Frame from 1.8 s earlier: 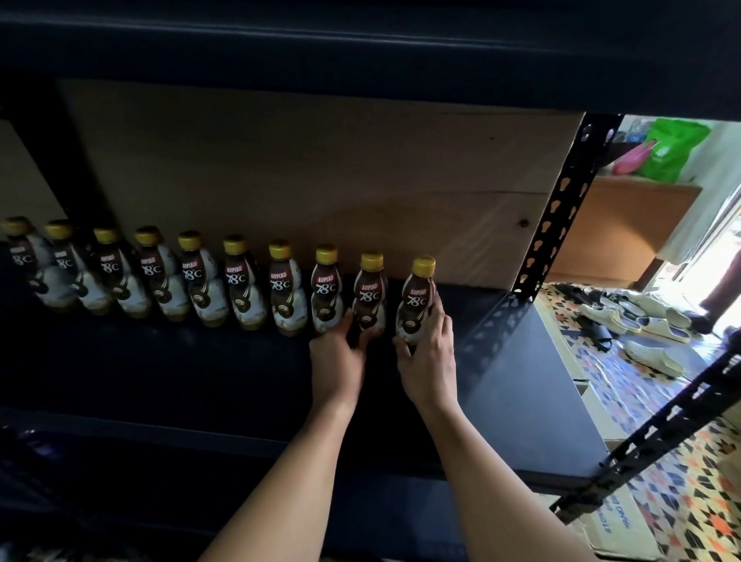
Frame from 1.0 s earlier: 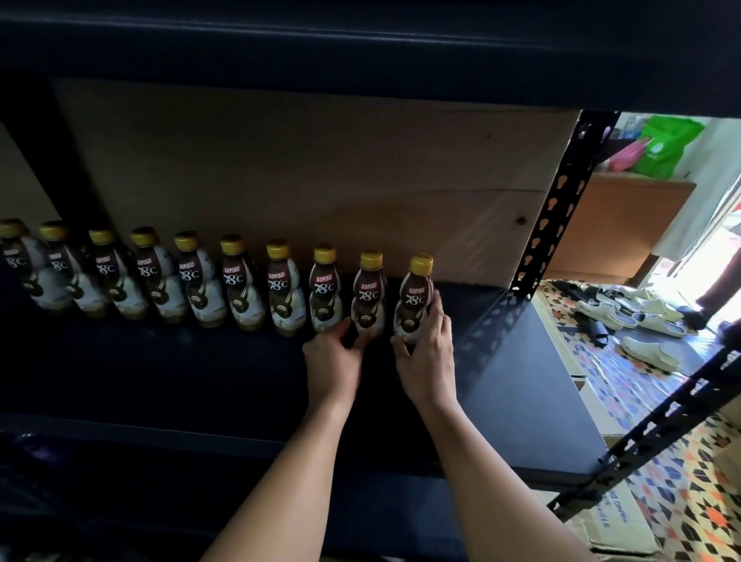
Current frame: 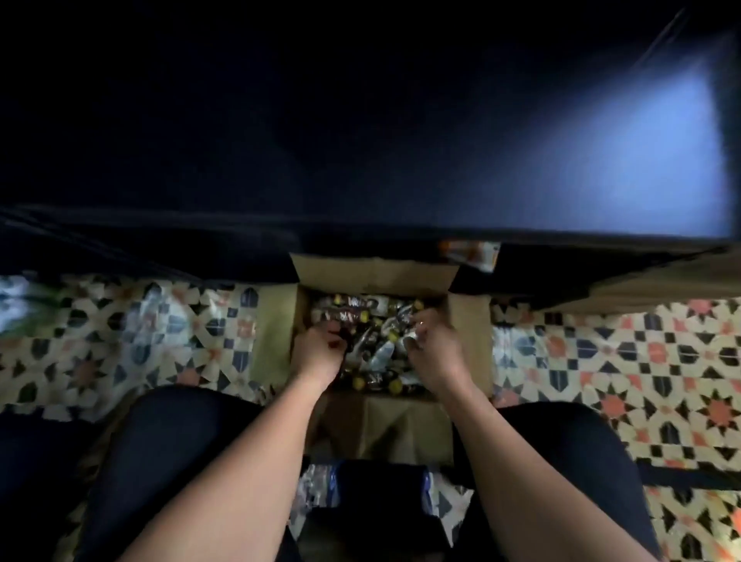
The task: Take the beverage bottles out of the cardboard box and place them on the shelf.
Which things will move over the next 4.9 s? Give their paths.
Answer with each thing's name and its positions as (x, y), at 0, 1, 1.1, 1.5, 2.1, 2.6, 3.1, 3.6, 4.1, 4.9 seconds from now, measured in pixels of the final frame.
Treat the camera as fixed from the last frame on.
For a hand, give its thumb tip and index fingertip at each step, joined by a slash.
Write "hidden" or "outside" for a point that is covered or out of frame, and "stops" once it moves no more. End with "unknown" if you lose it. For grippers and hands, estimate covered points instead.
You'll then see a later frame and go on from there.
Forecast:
Kopiko coffee bottle with yellow cap: hidden (364, 343) (360, 349) (349, 351) (358, 311) hidden hidden hidden hidden hidden
Kopiko coffee bottle with yellow cap: hidden (385, 346) (383, 348) (378, 356) (398, 325) hidden hidden hidden hidden hidden
left hand: (343, 345)/(349, 337) (371, 363)/(361, 323) (367, 366)/(360, 329) (363, 361)/(351, 337) (380, 319)/(367, 294) unknown
right hand: (410, 339)/(414, 324) (378, 357)/(386, 327) (377, 358)/(385, 329) (374, 365)/(380, 343) (383, 318)/(391, 303) unknown

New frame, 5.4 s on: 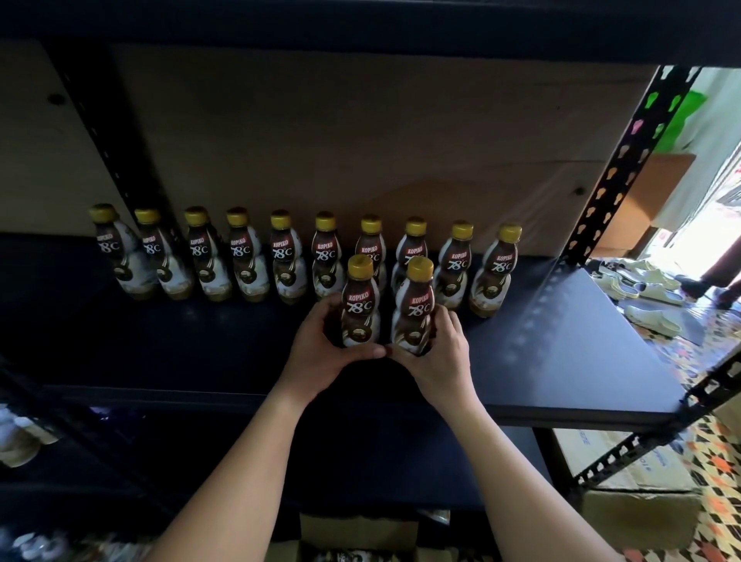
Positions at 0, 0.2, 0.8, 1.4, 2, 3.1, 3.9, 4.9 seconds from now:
Kopiko coffee bottle with yellow cap: (360, 304) (359, 304) (427, 308) (586, 291) (569, 268) (567, 269) (568, 269) hidden
Kopiko coffee bottle with yellow cap: (413, 306) (414, 307) (474, 312) (600, 303) (573, 275) (572, 274) (572, 274) hidden
left hand: (381, 350)/(358, 301) (369, 349)/(356, 304) (427, 353)/(411, 309) (564, 326)/(544, 297) (545, 301)/(518, 275) (545, 300)/(523, 282) (546, 302)/(525, 287) (354, 553)/(352, 545)
right hand: (383, 346)/(417, 307) (382, 349)/(419, 299) (443, 350)/(477, 307) (570, 339)/(601, 317) (553, 311)/(578, 275) (563, 316)/(599, 262) (563, 314)/(600, 265) (403, 558)/(402, 532)

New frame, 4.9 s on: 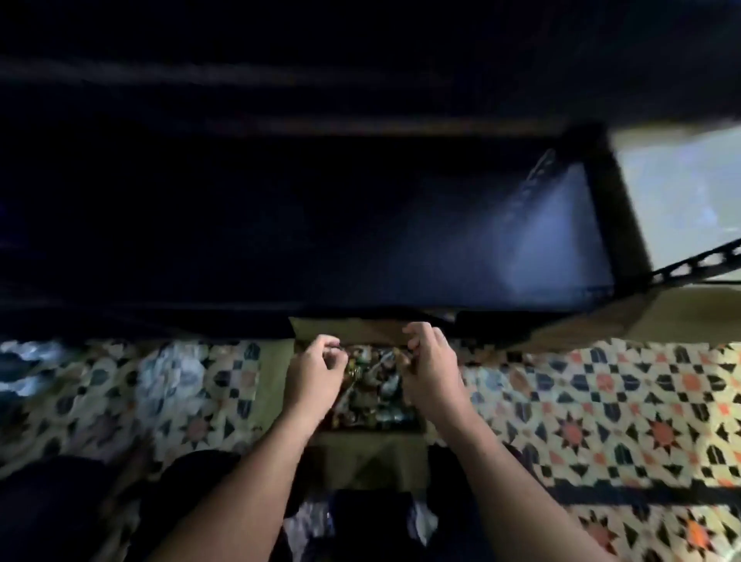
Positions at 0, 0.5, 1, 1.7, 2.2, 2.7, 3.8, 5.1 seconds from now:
Kopiko coffee bottle with yellow cap: hidden (332, 367) (334, 366) (328, 380) (335, 368) (292, 330) hidden hidden
Kopiko coffee bottle with yellow cap: hidden (381, 368) (382, 367) (369, 397) (367, 377) (367, 350) hidden outside
left hand: (345, 356)/(341, 349) (325, 400)/(313, 368) (343, 376)/(334, 351) (342, 379)/(333, 368) (354, 369)/(341, 365) (343, 325)/(313, 321) unknown
right hand: (405, 362)/(405, 335) (383, 398)/(390, 370) (383, 366)/(400, 349) (361, 407)/(363, 386) (375, 356)/(364, 356) (365, 277)/(350, 299) unknown

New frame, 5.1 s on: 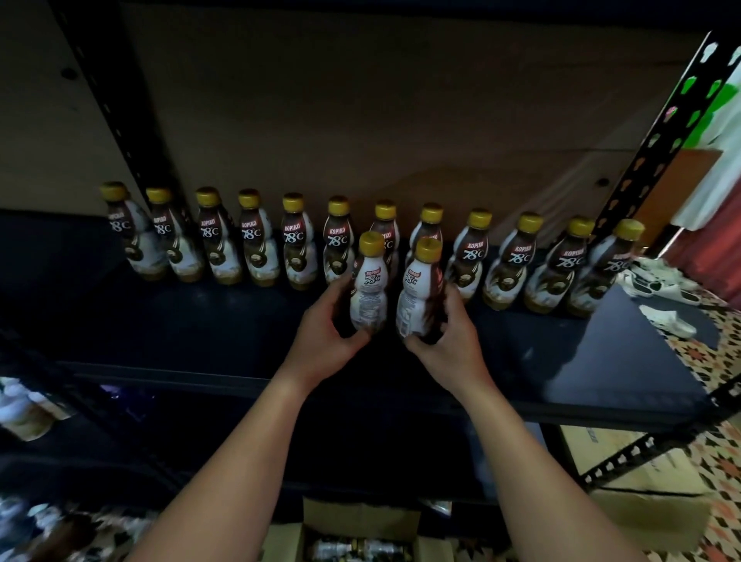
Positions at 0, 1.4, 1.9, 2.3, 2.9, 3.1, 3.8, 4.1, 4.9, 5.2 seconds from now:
Kopiko coffee bottle with yellow cap: (369, 284) (367, 287) (300, 287) (134, 280) (96, 260) (95, 258) (89, 258) (77, 255) stops
Kopiko coffee bottle with yellow cap: (419, 290) (421, 291) (356, 289) (215, 281) (145, 264) (138, 262) stops
left hand: (375, 327)/(360, 275) (386, 328)/(358, 280) (322, 322)/(299, 273) (172, 323)/(134, 271) (132, 301)/(96, 262) (138, 304)/(89, 265) (141, 310)/(76, 264) (128, 297)/(70, 265) (135, 292)/(65, 257) (138, 297)/(62, 260)
right hand: (403, 334)/(424, 281) (395, 337)/(418, 288) (335, 339)/(361, 290) (205, 333)/(242, 278) (145, 312)/(178, 266) (142, 310)/(173, 260) (146, 313)/(173, 262) (146, 312)/(170, 262) (150, 312)/(176, 261) (149, 314)/(178, 260)

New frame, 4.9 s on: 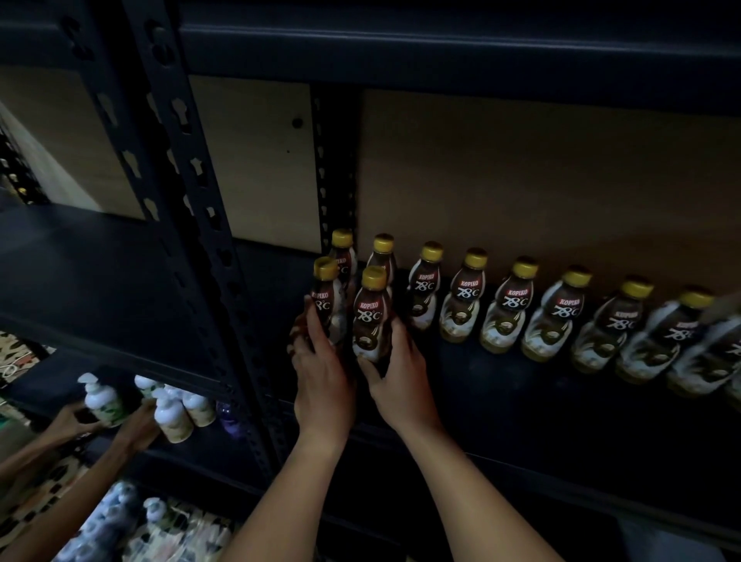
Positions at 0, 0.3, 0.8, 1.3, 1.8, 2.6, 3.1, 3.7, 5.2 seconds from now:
Kopiko coffee bottle with yellow cap: hidden hidden hidden hidden hidden outside outside outside (686, 447)
left hand: (356, 341)/(304, 301) (355, 345)/(301, 303) (396, 438)/(381, 423) outside outside outside outside outside (711, 476)/(719, 407)
right hand: (360, 361)/(387, 311) (358, 362)/(388, 310) (463, 476)/(463, 452) outside outside outside outside outside (707, 459)/outside

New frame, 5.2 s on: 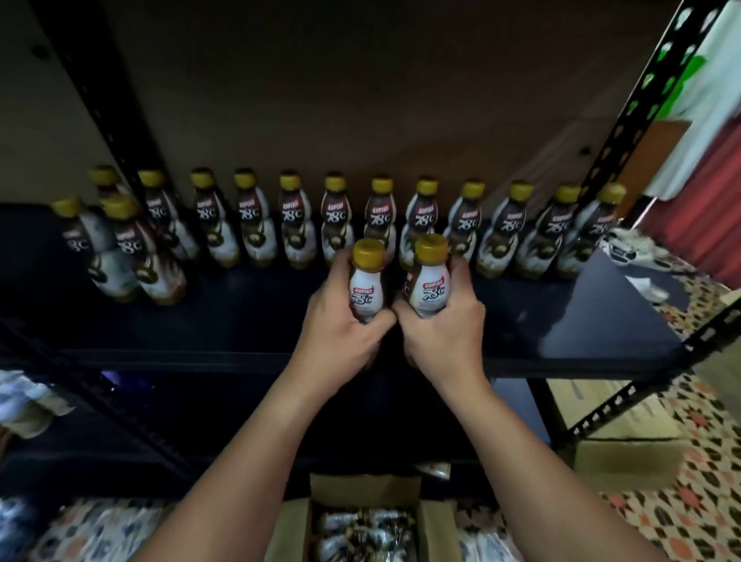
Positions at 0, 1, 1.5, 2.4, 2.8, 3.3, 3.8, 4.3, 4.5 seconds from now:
Kopiko coffee bottle with yellow cap: (366, 294) (359, 258) (359, 259) (356, 259) (356, 258) (352, 258) (235, 257) (199, 251) (197, 251)
Kopiko coffee bottle with yellow cap: (427, 290) (415, 261) (413, 258) (407, 260) (407, 260) (400, 260) (310, 261) (248, 252) (247, 251)
left hand: (390, 313)/(379, 257) (379, 286)/(352, 225) (374, 296)/(350, 252) (372, 299)/(345, 252) (374, 294)/(344, 248) (369, 293)/(343, 251) (257, 289)/(231, 249) (219, 290)/(184, 245) (217, 288)/(185, 245)
right hand: (397, 303)/(425, 276) (401, 288)/(423, 241) (391, 293)/(416, 251) (384, 299)/(411, 257) (389, 295)/(410, 251) (384, 295)/(405, 252) (299, 297)/(320, 257) (241, 293)/(263, 249) (238, 291)/(262, 246)

